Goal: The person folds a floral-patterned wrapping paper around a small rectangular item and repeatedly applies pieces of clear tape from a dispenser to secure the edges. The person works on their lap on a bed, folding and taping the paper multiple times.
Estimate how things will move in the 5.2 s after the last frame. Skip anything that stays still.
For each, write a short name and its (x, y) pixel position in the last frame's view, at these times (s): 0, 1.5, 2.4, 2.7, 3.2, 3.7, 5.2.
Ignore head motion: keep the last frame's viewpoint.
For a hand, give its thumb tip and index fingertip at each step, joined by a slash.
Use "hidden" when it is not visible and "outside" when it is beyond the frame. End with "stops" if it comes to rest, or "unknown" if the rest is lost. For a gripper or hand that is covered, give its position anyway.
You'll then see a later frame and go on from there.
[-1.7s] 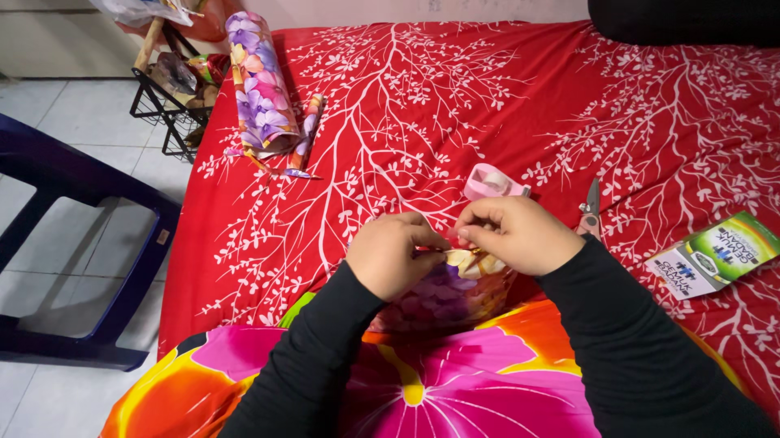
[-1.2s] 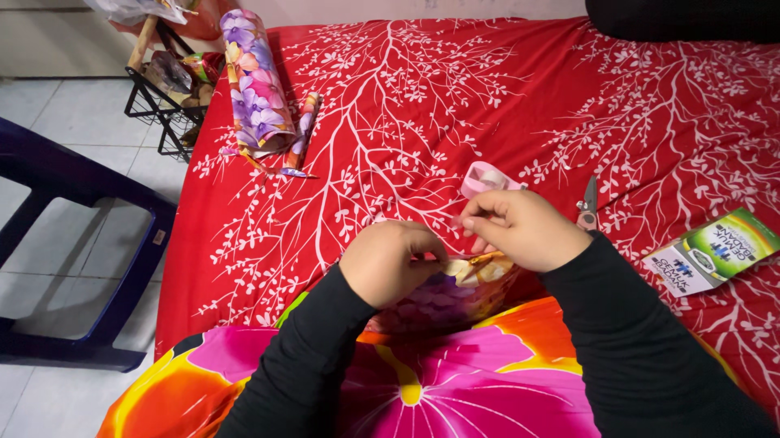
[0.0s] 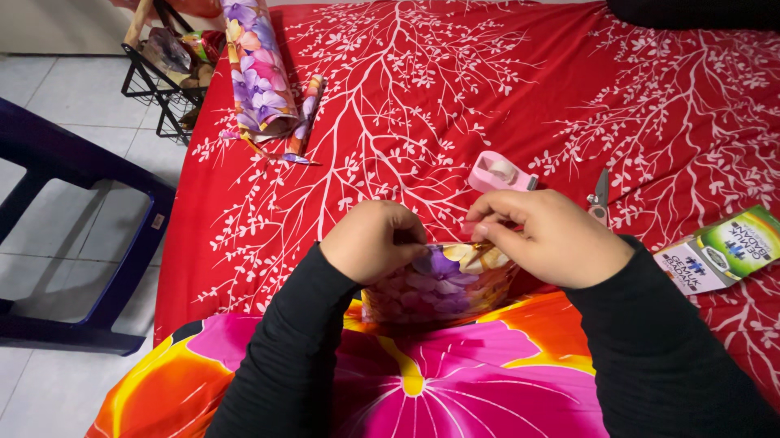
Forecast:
floral paper-wrapped package: (436, 282) (445, 286) (445, 285) (444, 286) (431, 279) (429, 276) (407, 246)
piece of clear tape: (467, 230) (463, 242) (466, 235) (459, 248) hidden hidden hidden
left hand: (419, 253)/(419, 244) (457, 257)/(449, 249) (455, 257)/(452, 248) (453, 257)/(447, 248) (397, 248)/(399, 239) (363, 241)/(368, 236) (399, 193)/(398, 161)
right hand: (486, 230)/(470, 223) (481, 239)/(475, 238) (467, 234)/(470, 249) (464, 247)/(471, 254) (457, 243)/(459, 239) (466, 248)/(467, 238) (532, 179)/(533, 175)

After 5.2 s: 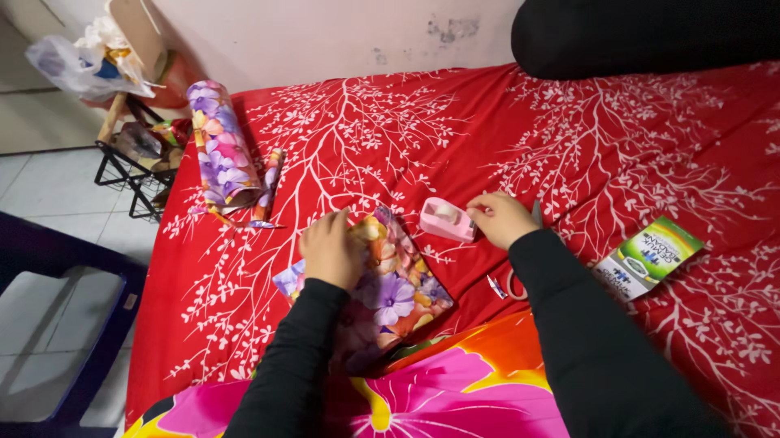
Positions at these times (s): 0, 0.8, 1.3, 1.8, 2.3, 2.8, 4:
pink tape dispenser: (446, 220) (461, 222) (460, 222) (460, 222) (459, 223) (457, 224) (427, 228)
piece of clear tape: hidden hidden hidden hidden (470, 229) (476, 225) (394, 250)
left hand: (352, 238)/(347, 210) (452, 227)/(449, 202) (446, 224)/(448, 198) (448, 225)/(447, 199) (447, 228)/(446, 201) (449, 228)/(440, 203) (380, 256)/(388, 256)
right hand: (470, 211)/(471, 208) (465, 213)/(464, 219) (476, 218)/(475, 223) (477, 223)/(476, 226) (475, 227)/(474, 228) (481, 219)/(479, 223) (411, 257)/(396, 241)

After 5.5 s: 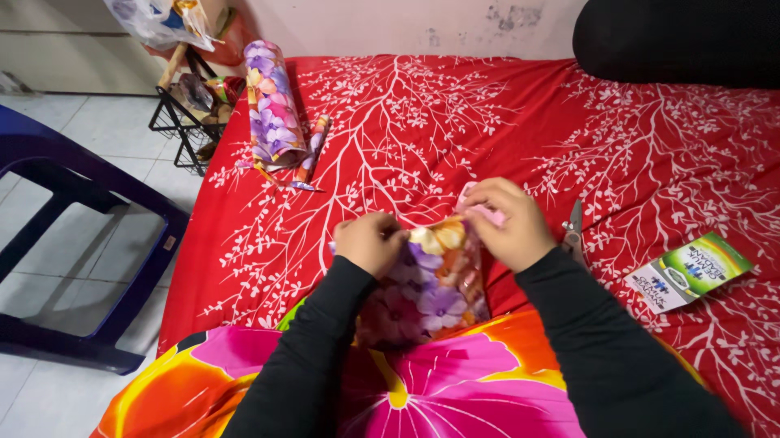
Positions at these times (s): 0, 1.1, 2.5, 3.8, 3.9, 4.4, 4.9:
floral paper-wrapped package: (418, 282) (441, 297) (455, 295) stops
piece of clear tape: (461, 214) (459, 259) (461, 266) (461, 267) (461, 267) (456, 265) hidden
left hand: (406, 235)/(397, 236) (446, 276)/(449, 268) (456, 273)/(446, 270) (447, 268)/(447, 262) stops
right hand: (466, 213)/(467, 207) (469, 256)/(466, 256) (472, 264)/(469, 264) (473, 280)/(465, 265) (474, 274)/(465, 264) (462, 261)/(464, 265) (461, 267)/(465, 262)

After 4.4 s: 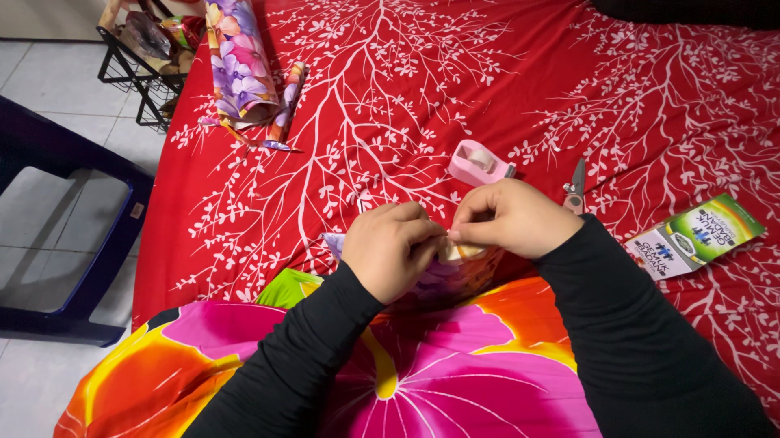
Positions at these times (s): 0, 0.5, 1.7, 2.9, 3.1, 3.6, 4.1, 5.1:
floral paper-wrapped package: (441, 273) (443, 272) (423, 248) (396, 236) stops
pink tape dispenser: (480, 165) (480, 165) (480, 165) (512, 179) (509, 177) (503, 176) (500, 179) (476, 169)
piece of clear tape: hidden hidden hidden hidden hidden hidden (506, 186) (482, 179)
left hand: (438, 242)/(436, 236) (439, 243)/(434, 236) (396, 224)/(374, 194) (488, 178)/(493, 163) (489, 181)/(496, 153) (486, 185)/(491, 154) (482, 175)/(487, 161) (476, 179)/(472, 180)
right hand: (455, 234)/(458, 239) (455, 241)/(459, 236) (482, 174)/(480, 159) (505, 168)/(505, 173) (512, 171)/(512, 179) (513, 177)/(511, 182) (509, 184)/(510, 187) (499, 169)/(485, 166)

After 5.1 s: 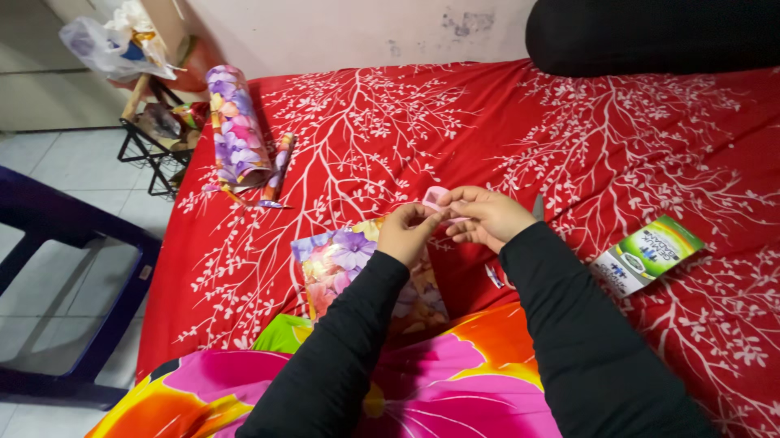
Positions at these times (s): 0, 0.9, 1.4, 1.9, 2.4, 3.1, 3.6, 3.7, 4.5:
floral paper-wrapped package: (360, 277) (360, 277) (360, 277) (365, 283) (371, 290) (397, 311) (399, 308) (403, 307) (404, 302)
piece of clear tape: (442, 215) (399, 220) (394, 234) (408, 222) (418, 211) (420, 268) (424, 265) (425, 267) (419, 279)
left hand: (437, 215)/(435, 217) (389, 228)/(393, 233) (386, 233)/(396, 235) (359, 228)/(339, 210) (365, 249)/(366, 252) (406, 295)/(402, 288) (410, 292)/(408, 287) (411, 299)/(406, 288) (415, 296)/(401, 280)
right hand: (455, 205)/(443, 204) (419, 227)/(404, 214) (407, 240)/(393, 231) (417, 225)/(414, 222) (427, 212)/(419, 204) (428, 270)/(424, 267) (434, 268)/(430, 261) (436, 269)/(431, 264) (431, 279)/(429, 276)

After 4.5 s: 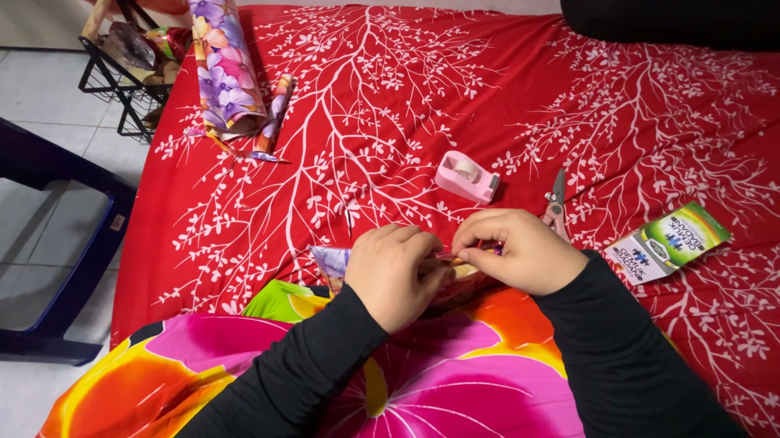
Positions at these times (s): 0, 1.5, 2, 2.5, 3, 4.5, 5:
floral paper-wrapped package: (441, 282) (424, 284) (427, 284) (424, 285) (410, 262) (428, 241) (428, 241)
pink tape dispenser: (466, 178) (466, 178) (466, 178) (466, 178) (466, 178) (482, 184) (473, 184)
left hand: (446, 274)/(432, 255) (438, 247)/(427, 245) (435, 242)/(425, 249) (435, 248)/(429, 247) (402, 203)/(390, 201) (469, 194)/(472, 161) (464, 190)/(467, 161)
right hand: (464, 256)/(461, 253) (463, 253)/(457, 246) (453, 246)/(447, 243) (449, 249)/(446, 241) (494, 178)/(491, 163) (491, 182)/(492, 193) (485, 189)/(485, 193)

